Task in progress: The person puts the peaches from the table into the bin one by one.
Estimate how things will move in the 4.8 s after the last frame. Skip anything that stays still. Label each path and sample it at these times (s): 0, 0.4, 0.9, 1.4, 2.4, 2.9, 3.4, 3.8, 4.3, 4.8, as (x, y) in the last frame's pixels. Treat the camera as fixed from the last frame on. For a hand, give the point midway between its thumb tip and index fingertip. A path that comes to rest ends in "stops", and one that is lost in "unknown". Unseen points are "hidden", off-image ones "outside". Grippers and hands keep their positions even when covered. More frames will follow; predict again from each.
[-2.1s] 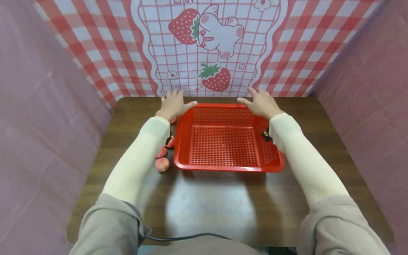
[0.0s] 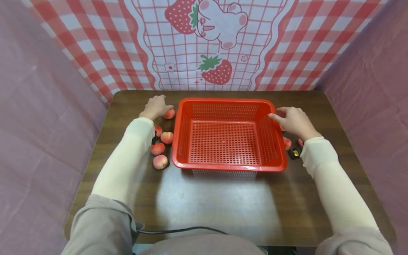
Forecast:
pink-red peach: (169, 113) (169, 113) (169, 113) (169, 113) (169, 114) (168, 113) (169, 107) (170, 99) (174, 92) (184, 87)
left hand: (174, 102) (173, 106) (175, 108) (174, 109) (173, 110) (173, 109) (173, 105) (174, 97) (177, 91) (188, 84)
right hand: (275, 114) (277, 120) (279, 127) stops

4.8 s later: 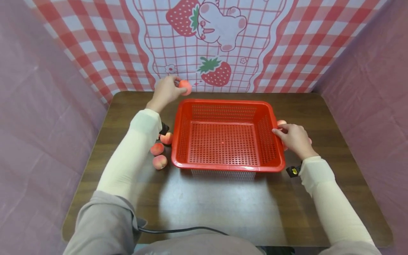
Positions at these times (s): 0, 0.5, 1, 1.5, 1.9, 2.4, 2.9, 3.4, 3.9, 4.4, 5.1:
pink-red peach: (184, 88) (195, 93) (199, 103) (198, 111) (199, 116) (199, 122) stops
left hand: (188, 85) (198, 92) (202, 101) (200, 111) (199, 115) (201, 119) (202, 120) (205, 121) (206, 116) (199, 107) (187, 105)

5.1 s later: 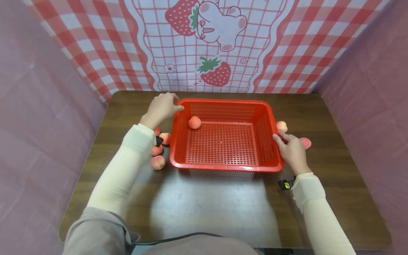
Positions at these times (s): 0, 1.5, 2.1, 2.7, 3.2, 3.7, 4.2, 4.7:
pink-red peach: (157, 132) (157, 132) (157, 132) (154, 132) (154, 131) (154, 127) (158, 121) (159, 115)
left hand: (185, 105) (167, 118) (163, 125) (160, 130) (160, 130) (159, 127) (161, 119) (163, 113)

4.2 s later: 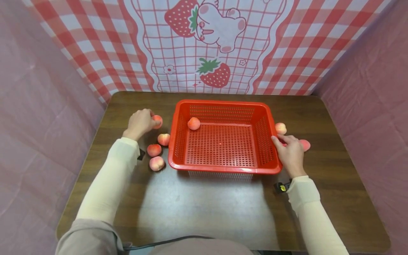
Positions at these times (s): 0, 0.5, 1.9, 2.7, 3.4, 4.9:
pink-red peach: (156, 122) (158, 116) (179, 102) (194, 102) (203, 109) (206, 120)
left hand: (160, 120) (162, 114) (183, 101) (198, 101) (207, 107) (211, 119)

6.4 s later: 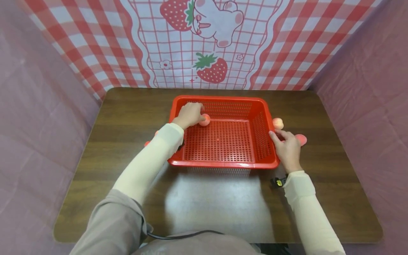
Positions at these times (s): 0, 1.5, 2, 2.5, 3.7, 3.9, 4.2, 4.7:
left hand: (208, 114) (174, 106) (167, 115) (167, 127) (167, 134) (167, 134) (168, 134) (165, 128)

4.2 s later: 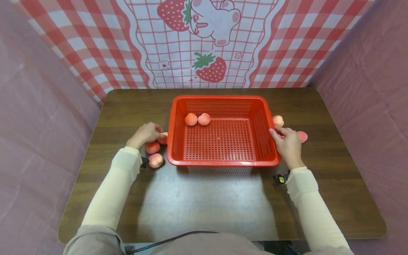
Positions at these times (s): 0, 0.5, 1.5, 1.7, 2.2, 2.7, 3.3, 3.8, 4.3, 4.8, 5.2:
yellow and red peach: (163, 138) (161, 131) (163, 112) (164, 109) (171, 102) (179, 100) (192, 100) (200, 102) (206, 106) (210, 110) (212, 111)
left hand: (168, 135) (166, 128) (167, 110) (168, 106) (175, 101) (183, 99) (195, 99) (204, 101) (210, 105) (215, 109) (217, 110)

